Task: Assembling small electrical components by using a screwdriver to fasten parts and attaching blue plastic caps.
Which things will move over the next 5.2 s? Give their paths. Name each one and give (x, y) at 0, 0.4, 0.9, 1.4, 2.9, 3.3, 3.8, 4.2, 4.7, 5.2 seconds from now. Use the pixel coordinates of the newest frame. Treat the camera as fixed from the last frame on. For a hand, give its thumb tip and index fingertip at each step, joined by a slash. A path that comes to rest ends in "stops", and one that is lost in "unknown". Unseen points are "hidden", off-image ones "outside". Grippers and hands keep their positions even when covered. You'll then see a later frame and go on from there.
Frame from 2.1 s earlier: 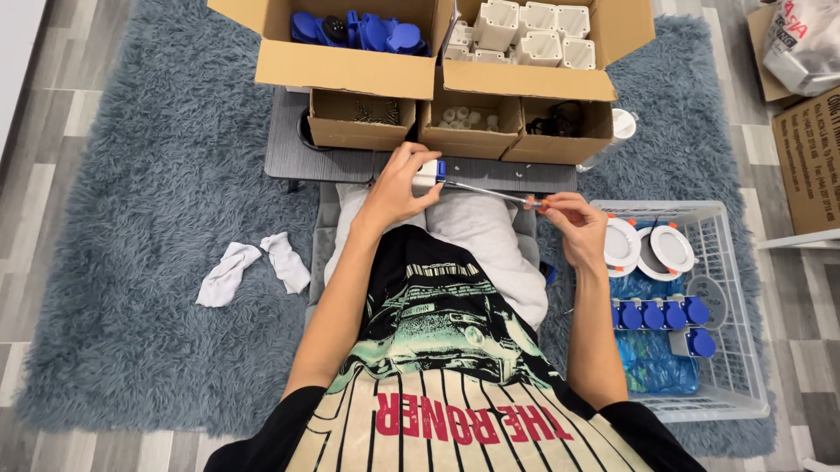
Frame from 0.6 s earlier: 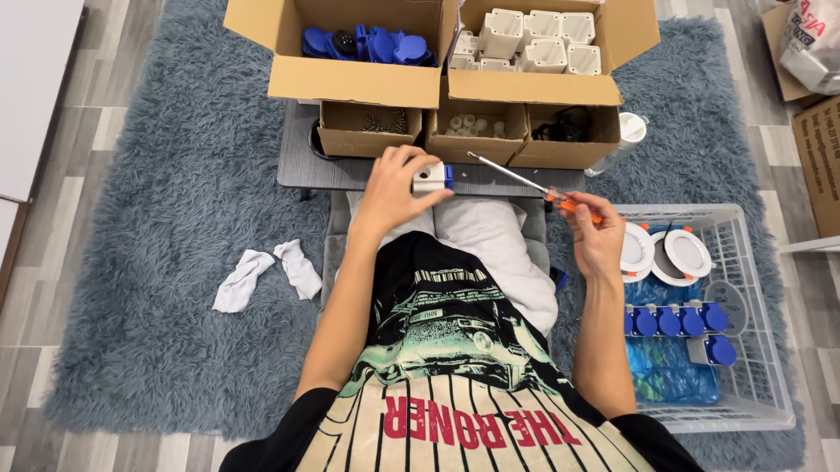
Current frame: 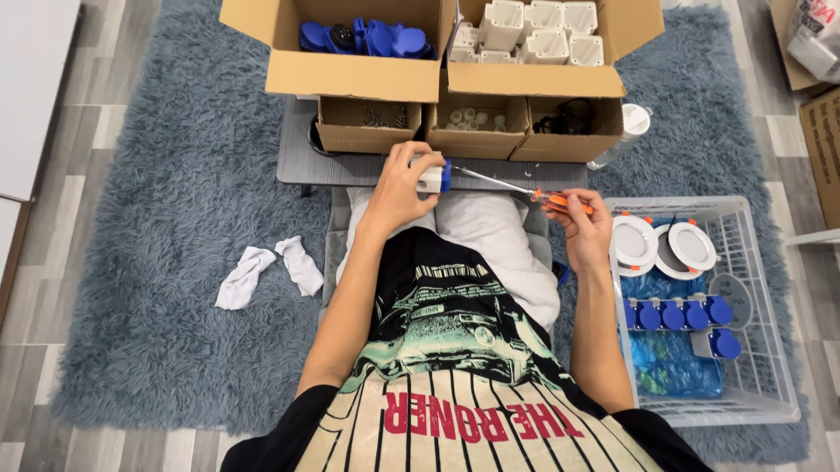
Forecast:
orange-handled screwdriver: (522, 190) (517, 194) (517, 195) (516, 195) (512, 200) stops
left hand: (434, 200)/(444, 165) (431, 199)/(440, 171) (443, 185)/(440, 175) (442, 182)/(444, 176) (443, 176)/(445, 170) stops
right hand: (577, 196)/(569, 189) (570, 194)/(563, 189) (566, 194)/(558, 190) (565, 195)/(558, 191) (548, 199)/(544, 196) (549, 195)/(537, 203) (538, 205)/(540, 193) (541, 204)/(543, 197) stops

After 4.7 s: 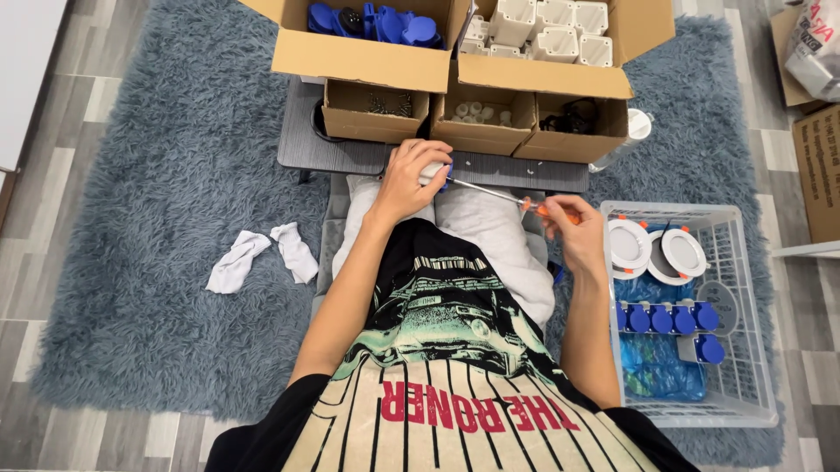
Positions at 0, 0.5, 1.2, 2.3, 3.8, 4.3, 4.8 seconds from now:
orange-handled screwdriver: (516, 199) (516, 202) (517, 198) (517, 198) (530, 189) stops
left hand: (449, 170)/(451, 165) (449, 168)/(450, 165) (449, 170)/(449, 165) (445, 185)/(451, 163) (452, 153)/(449, 152) (412, 104)/(402, 109) (448, 182)/(446, 145)
right hand: (550, 203)/(550, 199) (550, 202)/(548, 199) (547, 211)/(557, 190) (548, 209)/(555, 193) (576, 208)/(574, 196) (571, 208)/(569, 198) (576, 203)/(572, 191)

